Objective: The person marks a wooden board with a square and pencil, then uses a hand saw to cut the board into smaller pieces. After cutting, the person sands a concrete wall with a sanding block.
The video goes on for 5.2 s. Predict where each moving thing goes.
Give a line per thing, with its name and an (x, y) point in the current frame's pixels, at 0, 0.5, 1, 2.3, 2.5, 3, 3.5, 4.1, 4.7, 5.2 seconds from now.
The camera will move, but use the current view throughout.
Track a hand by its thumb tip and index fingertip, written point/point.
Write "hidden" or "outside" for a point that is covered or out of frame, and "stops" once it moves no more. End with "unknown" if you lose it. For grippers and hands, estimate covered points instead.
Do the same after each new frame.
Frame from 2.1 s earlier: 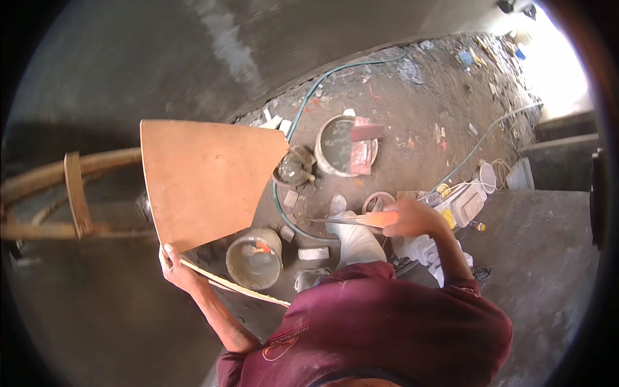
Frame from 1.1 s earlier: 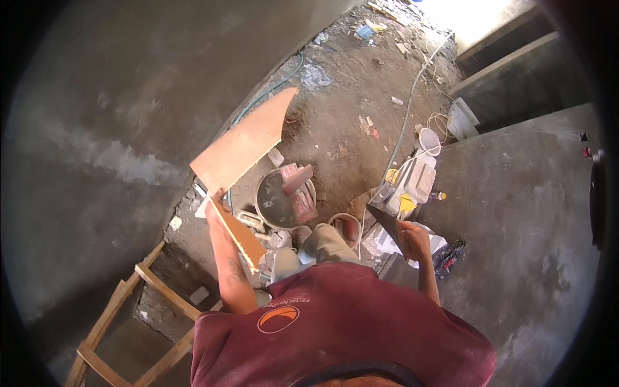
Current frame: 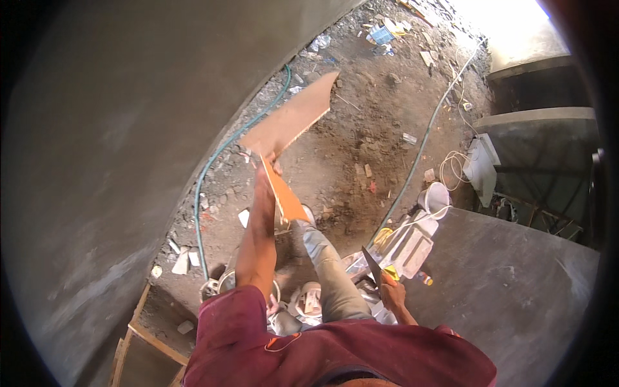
hand saw with orange handle: (379, 273) (373, 250) (268, 313) outside (222, 380) (209, 372) (209, 374) (212, 371) stops
large plywood board: (290, 118) (284, 134) (239, 288) outside outside (228, 366) (224, 358) stops
small plywood piece: (285, 196) (292, 60) (299, 66) stops
left hand: (269, 152)/(274, 155) (237, 121)/(256, 115) (187, 306)/(202, 294) outside outside (217, 372)/(220, 369) (213, 362)/(214, 362) stops
right hand: (384, 286)/(387, 285) (375, 258)/(378, 256) (261, 317)/(257, 304) outside (233, 382)/(230, 380) (219, 375)/(217, 374) (218, 377)/(215, 376) (220, 374)/(218, 373) stops

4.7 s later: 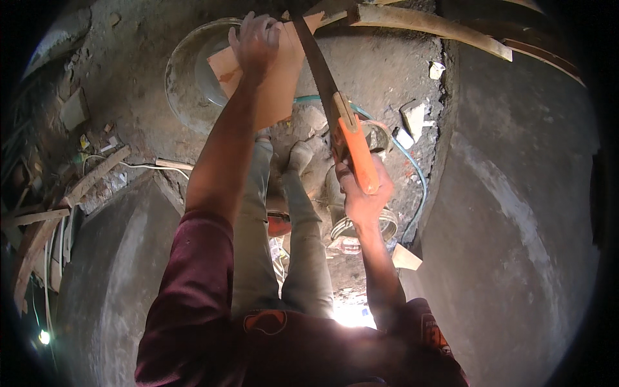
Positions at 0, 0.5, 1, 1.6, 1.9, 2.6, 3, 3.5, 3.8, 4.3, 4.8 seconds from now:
hand saw with orange handle: (340, 106) (341, 113) (340, 125) (335, 143) (336, 148) (341, 169) (323, 114) (318, 111) (343, 158) (325, 154) (336, 163)
large plywood board: (273, 74) (273, 78) (276, 90) (277, 92) (276, 91) (277, 89) (278, 89) (277, 89) (281, 88) (279, 97) (281, 96)
left hand: (280, 26)/(271, 23) (282, 36)/(275, 36) (280, 48)/(278, 46) (281, 44)/(277, 42) (281, 45)/(275, 40) (287, 46)/(275, 47) (288, 43)/(276, 44) (285, 44)/(274, 44) (288, 42)/(278, 42) (288, 54)/(281, 49) (287, 49)/(279, 47)
right hand: (341, 169)/(347, 162) (345, 174)/(350, 169) (345, 186)/(350, 179) (340, 209)/(343, 203) (343, 210)/(349, 207) (347, 229)/(351, 219) (332, 171)/(339, 164) (324, 164)/(330, 154) (348, 218)/(351, 209) (328, 214)/(335, 209) (340, 226)/(345, 219)

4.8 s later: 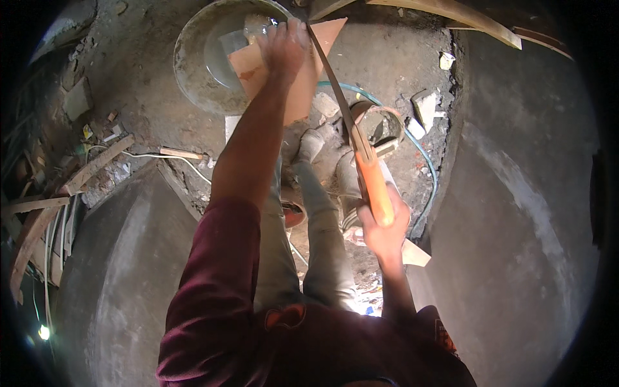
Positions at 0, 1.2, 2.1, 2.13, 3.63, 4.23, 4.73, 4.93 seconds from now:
hand saw with orange handle: (357, 137) (367, 188) (359, 134) (347, 116) (365, 162) (344, 102) (340, 82) (340, 97)
right hand: (362, 206)/(368, 198) (370, 271)/(376, 262) (363, 200)/(370, 188) (355, 182)/(362, 170) (371, 226)/(374, 207) (352, 166)/(355, 156) (343, 131)/(348, 119) (352, 157)/(356, 147)

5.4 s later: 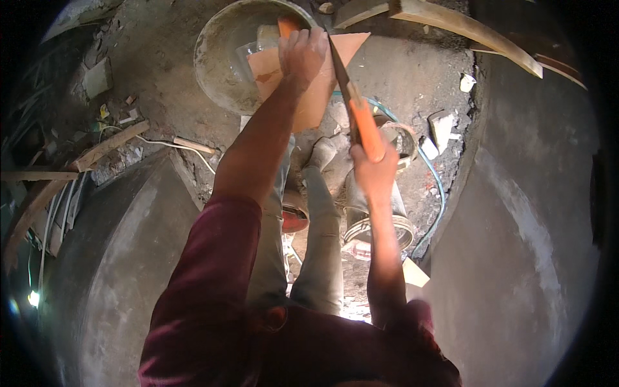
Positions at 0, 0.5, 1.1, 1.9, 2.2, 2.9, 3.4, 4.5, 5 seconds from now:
hand saw with orange handle: (352, 95) (350, 89) (364, 175) (374, 242) (377, 259) (350, 286) (359, 301) (314, 312) (381, 289)
large plywood board: (308, 83) (305, 80) (271, 135) (179, 162) (231, 215) (188, 189) (277, 142) (197, 228) (282, 123)
left hand: (320, 34)/(314, 33) (321, 37)/(318, 35) (217, 112)/(222, 111) (123, 194)/(123, 182) (160, 226)/(167, 216) (133, 191)/(148, 179) (262, 138)/(258, 127) (166, 246)/(167, 234) (213, 95)/(213, 92)
right hand: (353, 147)/(360, 140) (359, 138)/(363, 130) (373, 218)/(373, 211) (386, 273)/(387, 268) (380, 280)/(382, 275) (334, 304)/(344, 290) (338, 323)/(336, 318) (327, 330)/(333, 319) (351, 330)/(360, 324)

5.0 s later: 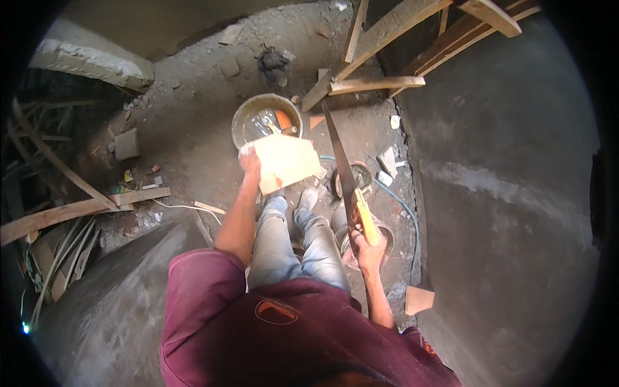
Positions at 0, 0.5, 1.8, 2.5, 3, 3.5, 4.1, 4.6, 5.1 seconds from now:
hand saw with orange handle: (353, 189) (329, 137) (321, 127) (321, 128) (319, 128) (321, 128) (319, 123) (310, 111) (310, 118)
large plywood board: (285, 162) (302, 121) (304, 113) (307, 114) stops
left hand: (248, 145)/(245, 146) (280, 103)/(275, 109) (287, 97)/(278, 100) (290, 96)/(282, 98) stops
right hand: (352, 232)/(356, 226) (337, 169)/(338, 164) (331, 157)/(332, 152) (330, 156)/(332, 152) (330, 159)/(331, 154) (335, 159)/(336, 155) (333, 154)/(334, 150) (322, 139)/(322, 134) (317, 147)/(319, 143)

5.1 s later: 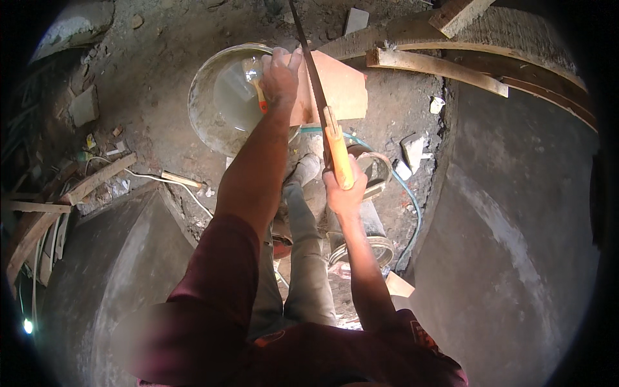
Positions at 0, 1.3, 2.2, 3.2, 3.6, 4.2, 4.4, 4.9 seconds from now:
hand saw with orange handle: (326, 111) (331, 108) (329, 98) (319, 99) (332, 140) (344, 185) (342, 185) (344, 190)
right hand: (329, 173)/(333, 165) (340, 170)/(345, 161) (336, 165)/(341, 155) (322, 161)/(327, 149) (337, 209)/(341, 201) (351, 272)/(355, 265) stops

